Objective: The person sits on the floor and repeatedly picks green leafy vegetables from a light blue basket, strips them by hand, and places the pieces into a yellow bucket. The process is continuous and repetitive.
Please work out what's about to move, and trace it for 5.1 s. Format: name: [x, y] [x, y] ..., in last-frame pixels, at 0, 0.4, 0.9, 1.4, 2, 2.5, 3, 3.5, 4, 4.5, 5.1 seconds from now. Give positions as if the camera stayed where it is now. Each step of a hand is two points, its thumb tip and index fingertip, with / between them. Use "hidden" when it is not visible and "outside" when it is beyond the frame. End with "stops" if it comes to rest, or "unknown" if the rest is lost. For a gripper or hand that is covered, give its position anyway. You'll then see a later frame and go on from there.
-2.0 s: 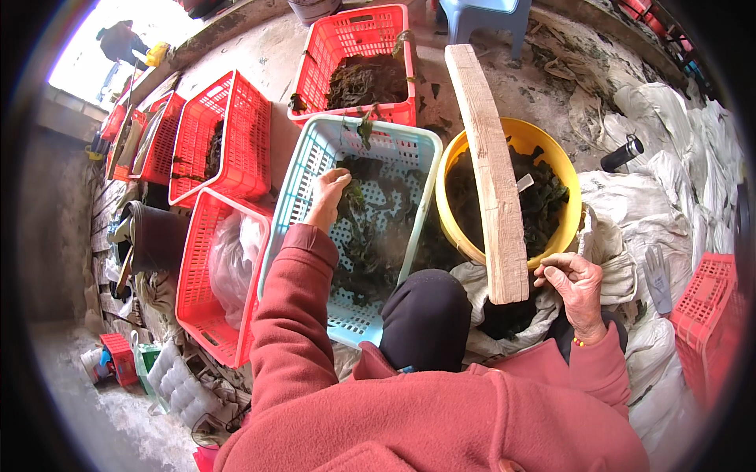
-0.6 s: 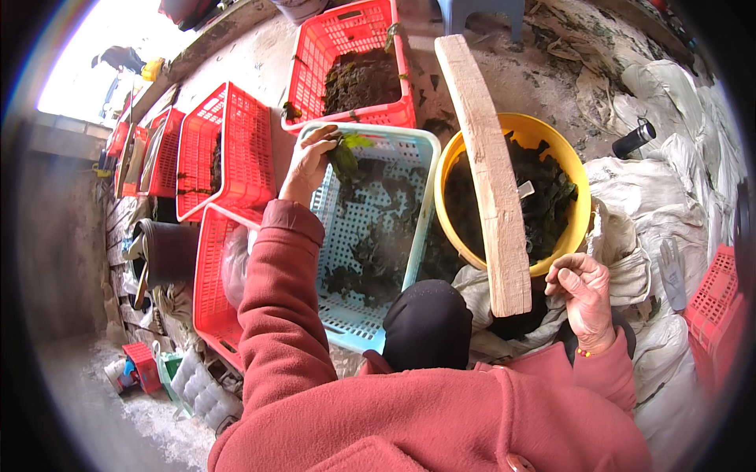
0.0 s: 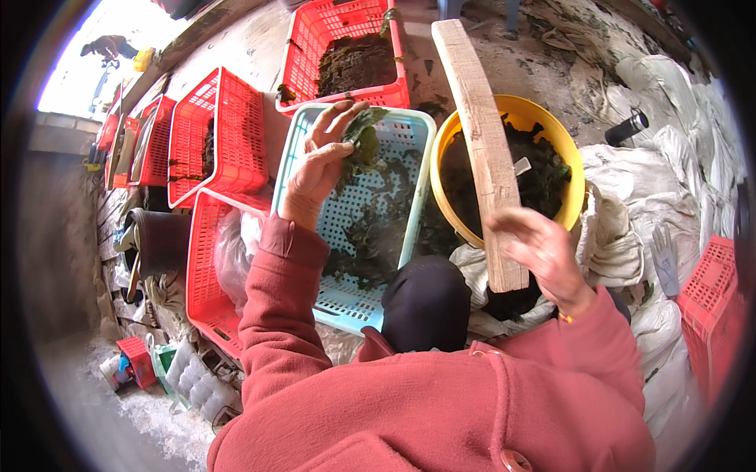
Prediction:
dark green seaweed piece: [361, 142] [423, 178] [544, 211] [591, 232] [589, 244] [592, 237] [585, 241] [548, 240] hidden hidden hidden
olive green seaweed piece: hidden hidden hidden hidden hidden hidden [372, 188] [351, 170] [358, 204] [421, 228] [483, 202]
left hand: [349, 151]/[353, 103] [424, 187]/[431, 136] [358, 208]/[355, 196] [406, 258]/[396, 234] [362, 182]/[346, 170] [371, 203]/[366, 190] [379, 205]/[372, 205] [338, 171]/[359, 167] [341, 218]/[364, 201] [410, 251]/[416, 226] [443, 183]/[468, 187]
right hand: [504, 242]/[497, 212] [440, 151]/[439, 139] [599, 204]/[600, 182] [636, 234]/[635, 209] [632, 238]/[631, 216] [625, 222]/[624, 211] [628, 234]/[621, 221] [579, 227]/[569, 211] [397, 188]/[389, 159] [445, 215]/[432, 207] [533, 213]/[528, 199]

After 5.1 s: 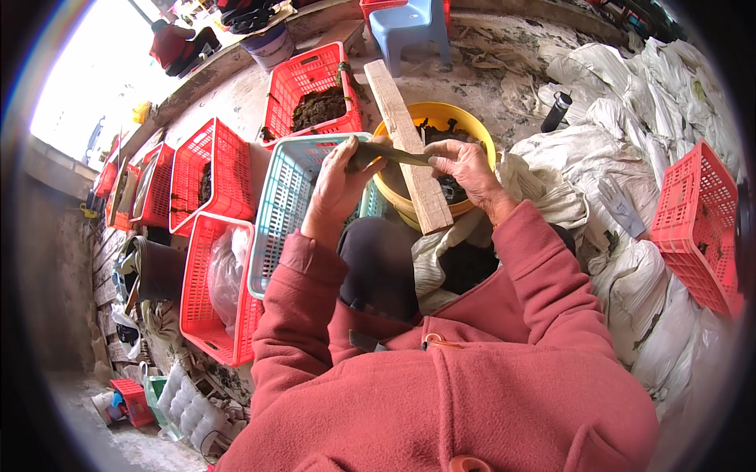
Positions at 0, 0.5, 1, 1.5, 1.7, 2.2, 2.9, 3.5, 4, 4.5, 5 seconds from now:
olive green seaweed piece: [387, 153] [428, 150] [426, 164] [432, 175] [437, 172] [445, 174] [454, 179] [468, 149] hidden hidden hidden
broad green seaweed sheet: hidden hidden hidden hidden hidden hidden hidden hidden [340, 203] [366, 173] [429, 152]
left hand: [354, 140]/[371, 141] [430, 165]/[424, 144] [423, 173]/[421, 148] [430, 174]/[431, 162] [431, 174]/[433, 161] [435, 175]/[438, 168] [438, 171]/[437, 177] [356, 239]/[356, 230] [325, 199]/[323, 193] [342, 156]/[345, 144] [405, 152]/[413, 149]
right hand: [431, 158]/[427, 152] [444, 154]/[446, 151] [437, 157]/[438, 155] [436, 176]/[437, 171] [444, 172]/[446, 163] [451, 169]/[449, 160] [455, 186]/[452, 181] [480, 162]/[485, 145] [440, 173]/[436, 167] [376, 158]/[367, 156] [463, 124]/[457, 120]

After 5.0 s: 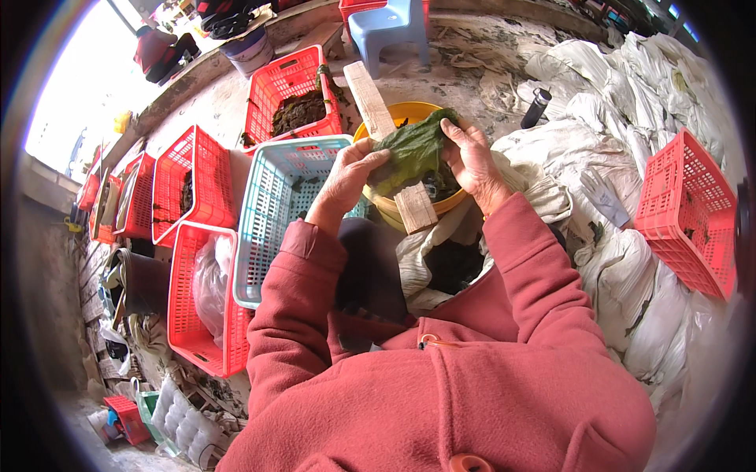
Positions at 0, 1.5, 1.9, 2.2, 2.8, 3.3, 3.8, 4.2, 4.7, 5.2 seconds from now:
broad green seaweed sheet: [411, 151] [409, 173] [398, 153] [411, 153] [517, 131] [468, 147] [449, 146] [422, 153] [406, 171] [421, 169]
left hand: [387, 151]/[394, 148] [395, 148]/[396, 149] [376, 128]/[376, 134] [332, 140]/[329, 148] [362, 156]/[352, 146] [458, 162]/[458, 142] [423, 161]/[423, 156] [390, 155]/[390, 149] [393, 147]/[395, 141] [423, 187]/[421, 155]
right hand: [444, 122]/[438, 117] [423, 156]/[419, 154] [414, 131]/[411, 129] [461, 118]/[461, 119] [524, 120]/[523, 105] [483, 152]/[479, 133] [483, 137]/[477, 136] [458, 159]/[450, 151] [430, 177]/[431, 172] [424, 159]/[427, 158]

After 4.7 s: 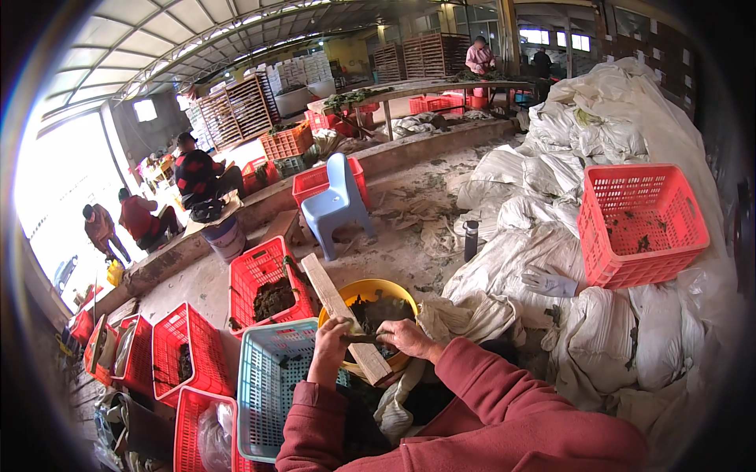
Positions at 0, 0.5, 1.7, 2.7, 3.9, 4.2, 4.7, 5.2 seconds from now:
broad green seaweed sheet: [360, 339] [372, 334] [377, 327] [379, 331] [367, 331] [372, 329] [374, 334] [376, 335]
left hand: [346, 322]/[347, 317] [377, 347]/[369, 324] [373, 335]/[376, 320] [379, 337]/[380, 325] [358, 325]/[352, 317] [373, 341]/[366, 321] [373, 339]/[372, 327] [376, 339]/[369, 329]
right hand: [379, 338]/[380, 334] [372, 326]/[375, 324] [380, 323]/[381, 318] [385, 326]/[379, 329] [374, 332]/[375, 332] [370, 329]/[372, 325] [375, 329]/[381, 331] [381, 337]/[382, 330]

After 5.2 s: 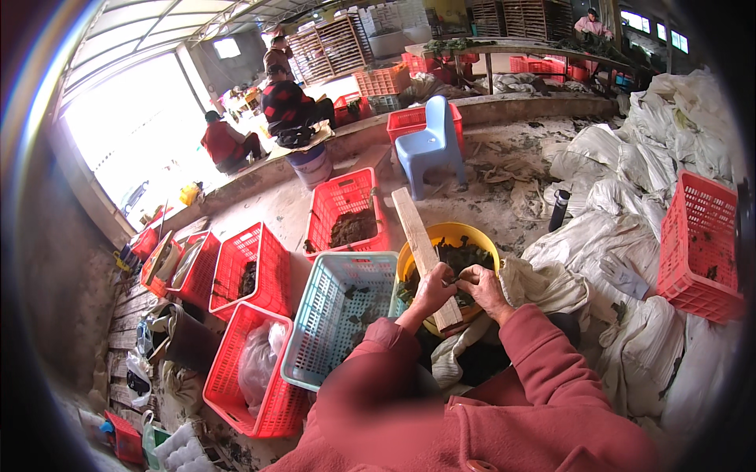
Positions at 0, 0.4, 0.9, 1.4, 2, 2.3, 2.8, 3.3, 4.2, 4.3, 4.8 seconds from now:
broad green seaweed sheet: [455, 281] [456, 282] [458, 278] [451, 276] [459, 279] [460, 283] [445, 266] [404, 282] [438, 267] [439, 268] [406, 276]
left hand: [454, 285]/[449, 273] [453, 288]/[454, 278] [456, 281]/[456, 272] [448, 274]/[447, 270] [456, 277]/[455, 259] [457, 289]/[461, 280] [437, 270]/[437, 267] [404, 249]/[405, 248] [436, 262]/[435, 265] [435, 262]/[435, 266] [405, 258]/[406, 253]
right hand: [459, 283]/[462, 276] [460, 282]/[462, 270] [461, 273]/[464, 272] [456, 280]/[452, 272] [462, 282]/[455, 283] [460, 283]/[456, 287] [456, 268]/[456, 270] [458, 251]/[458, 253] [441, 265]/[440, 268] [443, 262]/[444, 267] [468, 242]/[468, 246]

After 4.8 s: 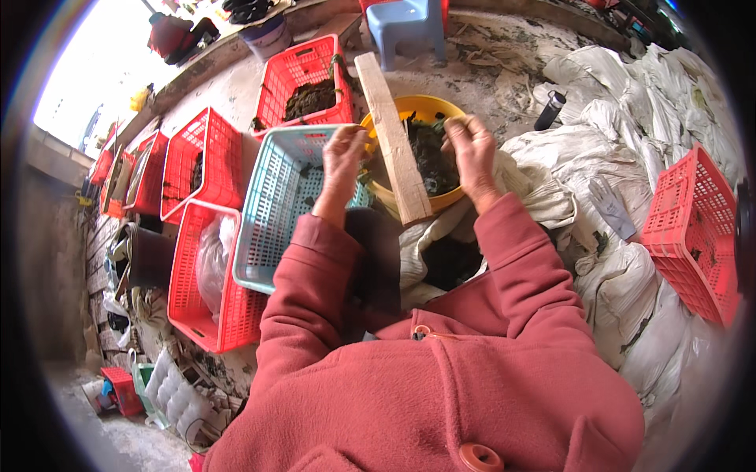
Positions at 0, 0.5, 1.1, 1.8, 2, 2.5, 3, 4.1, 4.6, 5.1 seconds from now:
broad green seaweed sheet: [365, 156] [362, 173] [431, 143] [419, 161] [424, 164] [409, 168] [417, 165] [420, 178] [418, 164] [414, 166]
left hand: [365, 133]/[366, 128] [356, 169]/[353, 171] [413, 147]/[417, 150] [420, 173]/[421, 145] [417, 173]/[417, 168] [393, 157]/[393, 155] [409, 175]/[404, 159] [411, 174]/[408, 167] [412, 171]/[412, 159] [408, 171]/[403, 167]
right hand: [448, 121]/[447, 126] [449, 108]/[450, 101] [456, 138]/[445, 135] [434, 159]/[428, 153] [440, 161]/[434, 156] [428, 176]/[425, 173] [425, 155]/[429, 152] [418, 176]/[419, 165] [421, 166]/[421, 156] [416, 175]/[413, 164]

